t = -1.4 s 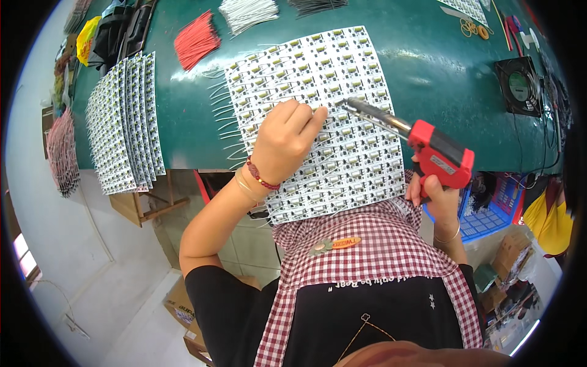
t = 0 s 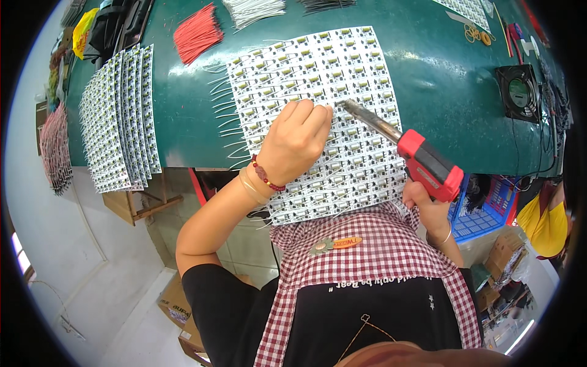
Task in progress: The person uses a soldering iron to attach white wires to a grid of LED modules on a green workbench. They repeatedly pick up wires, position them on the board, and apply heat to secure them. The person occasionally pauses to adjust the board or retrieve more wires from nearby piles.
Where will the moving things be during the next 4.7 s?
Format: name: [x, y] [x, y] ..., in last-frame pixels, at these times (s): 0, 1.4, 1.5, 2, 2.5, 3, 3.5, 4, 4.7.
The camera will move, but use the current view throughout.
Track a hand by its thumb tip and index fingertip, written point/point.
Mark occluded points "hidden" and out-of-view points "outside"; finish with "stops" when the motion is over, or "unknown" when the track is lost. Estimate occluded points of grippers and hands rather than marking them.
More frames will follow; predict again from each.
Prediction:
red soldering gun: [418, 156] [431, 137] [422, 141] [416, 145] [419, 147] [421, 143] [420, 143] [427, 138] [428, 132]
small bunch of white wires: [330, 108] [374, 170] [386, 175] [385, 182] [390, 183] [392, 179] [394, 175] stops
left hand: [318, 125]/[329, 110] [362, 168]/[368, 163] [376, 175]/[381, 172] [377, 182]/[384, 176] [384, 184]/[385, 176] [387, 185]/[385, 178] [385, 179]/[387, 173] [388, 179]/[388, 171] [384, 174]/[385, 167]
right hand: [403, 189]/[406, 173] [390, 187]/[402, 152] [384, 189]/[396, 160] [391, 183]/[394, 175] [392, 184]/[401, 170] [396, 181]/[401, 175] [393, 182]/[400, 175] [398, 177]/[403, 170] [401, 175]/[411, 146]

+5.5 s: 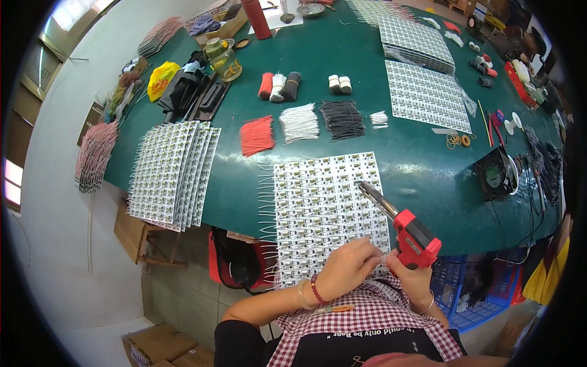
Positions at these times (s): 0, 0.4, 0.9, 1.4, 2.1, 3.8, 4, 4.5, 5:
red soldering gun: [410, 230] [430, 222] [417, 216] [414, 217] [396, 247] [364, 260] [368, 255] [438, 231] [396, 241]
small bunch of white wires: [383, 257] [346, 232] [307, 215] [305, 219] hidden hidden hidden [317, 233] [328, 205]
left hand: [377, 259]/[376, 256] [339, 230]/[340, 228] [318, 216]/[319, 213] [315, 218]/[311, 218] [347, 254]/[339, 251] [335, 277]/[334, 275] [345, 281]/[342, 280] [312, 234]/[312, 232] [312, 213]/[324, 208]
right hand: [387, 257]/[391, 255] [408, 248]/[415, 231] [410, 236]/[401, 248] [408, 238]/[396, 253] [374, 280]/[386, 254] [357, 287]/[366, 259] [361, 284]/[369, 260] [428, 259]/[421, 236] [386, 261]/[386, 266]

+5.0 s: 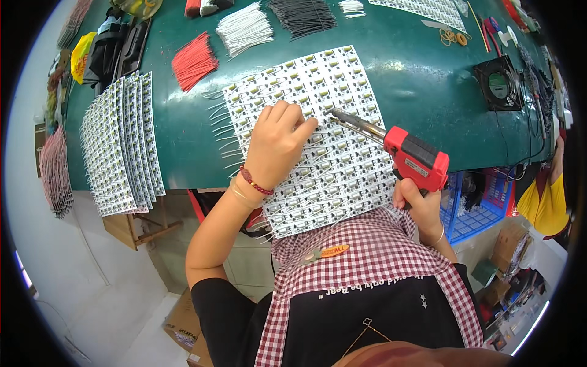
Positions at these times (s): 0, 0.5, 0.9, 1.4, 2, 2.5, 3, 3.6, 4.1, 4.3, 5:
red soldering gun: [407, 153] [403, 163] [407, 164] [409, 165] [420, 154] [405, 152] [411, 150] [407, 144] [409, 149] [407, 148] [424, 132]
small bunch of white wires: [316, 118] [319, 119] [322, 116] [326, 115] [321, 109] [324, 109] [324, 109] [321, 102] [321, 102] [322, 102] [314, 97]
left hand: [298, 132]/[312, 123] [301, 128]/[315, 121] [305, 128]/[316, 120] [308, 126]/[320, 119] [307, 120]/[318, 114] [311, 122]/[321, 113] [310, 120]/[320, 113] [304, 111]/[316, 107] [304, 112]/[317, 106] [304, 113]/[318, 105] [305, 110]/[307, 106]
right hand: [400, 180]/[399, 184] [398, 186]/[398, 199] [396, 192]/[396, 190] [400, 187]/[400, 198] [413, 174]/[406, 190] [394, 182]/[397, 165] [398, 182]/[401, 167] [395, 177]/[398, 161] [395, 184]/[397, 167] [394, 182]/[397, 166] [414, 164]/[414, 155]

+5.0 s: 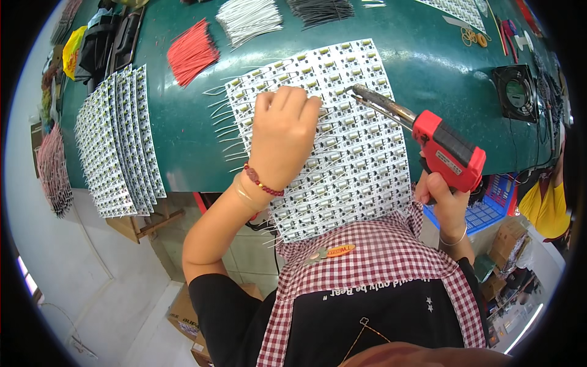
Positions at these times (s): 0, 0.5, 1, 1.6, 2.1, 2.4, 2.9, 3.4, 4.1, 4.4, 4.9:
red soldering gun: [438, 143] [421, 136] [423, 142] [422, 142] [428, 143] [430, 140] [420, 138] [424, 139] [418, 125] stops
small bunch of white wires: [321, 99] [326, 100] [328, 99] [328, 100] [329, 100] [327, 100] [324, 90] stops
left hand: [310, 113]/[312, 108] [311, 113]/[322, 105] [314, 115]/[323, 106] [313, 115]/[323, 106] [313, 114]/[323, 107] [311, 110]/[322, 104] [306, 104]/[320, 97] [305, 101]/[320, 97] [309, 98]/[317, 94] stops
right hand: [425, 177]/[425, 166] [410, 173]/[414, 156] [415, 170]/[414, 179] [406, 179]/[408, 158] [413, 177]/[416, 162] [414, 175]/[417, 159] [412, 169]/[412, 166] [409, 175]/[412, 163] [412, 157]/[410, 141] [405, 160]/[407, 145] [403, 163]/[407, 148]

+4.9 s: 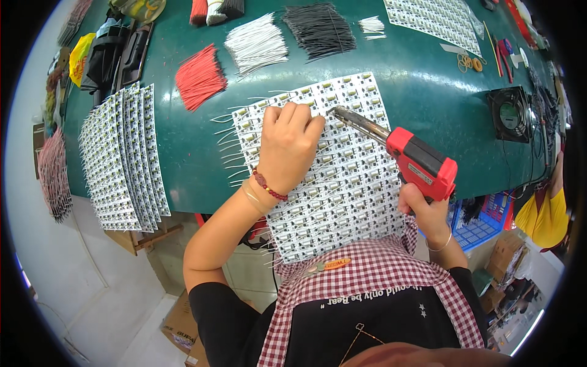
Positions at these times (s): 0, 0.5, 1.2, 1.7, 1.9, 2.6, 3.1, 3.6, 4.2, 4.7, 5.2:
red soldering gun: [411, 156] [415, 155] [413, 155] [409, 154] [426, 152] [559, 200] [538, 162] [522, 171] stops
small bunch of white wires: [325, 117] [324, 117] [325, 117] [325, 117] [323, 119] [312, 119] [307, 113] [302, 105] [293, 107] [290, 105] [283, 105]
right hand: [397, 189]/[400, 175] [407, 181]/[405, 193] [408, 180]/[405, 193] [405, 178]/[402, 185] [418, 179]/[414, 166] [553, 204]/[550, 189] [532, 161]/[524, 163] [520, 177]/[517, 163] [516, 180]/[515, 168] stops

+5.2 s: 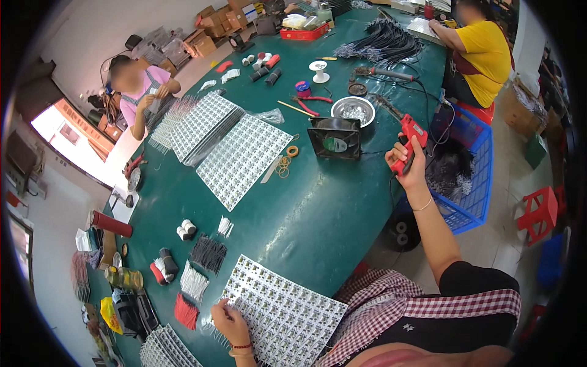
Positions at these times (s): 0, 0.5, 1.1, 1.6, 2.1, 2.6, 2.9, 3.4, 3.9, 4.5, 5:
red soldering gun: [410, 130] [413, 129] [385, 140] [303, 240] [291, 266] [281, 270] [282, 270] [280, 274] [286, 272] [282, 261] [334, 192]
small bunch of white wires: [228, 304] [228, 301] [229, 302] [243, 294] [244, 296] [242, 291] [242, 291] [243, 289] [243, 289] [243, 290] [233, 287]
left hand: [228, 311]/[227, 302] [226, 306]/[228, 301] [232, 302]/[231, 302] [242, 298]/[241, 297] [242, 298]/[241, 296] [239, 292]/[238, 291] [239, 292]/[239, 291] [239, 291]/[241, 290] [240, 291]/[241, 289] [240, 291]/[241, 290] [236, 294]/[232, 286]
right hand: [415, 136]/[402, 135] [417, 134]/[405, 132] [391, 161]/[368, 157] [311, 260]/[303, 251] [298, 285]/[299, 276] [289, 289]/[292, 281] [291, 290]/[295, 282] [292, 293]/[302, 297] [296, 293]/[297, 285] [290, 282]/[292, 271] [345, 208]/[329, 208]

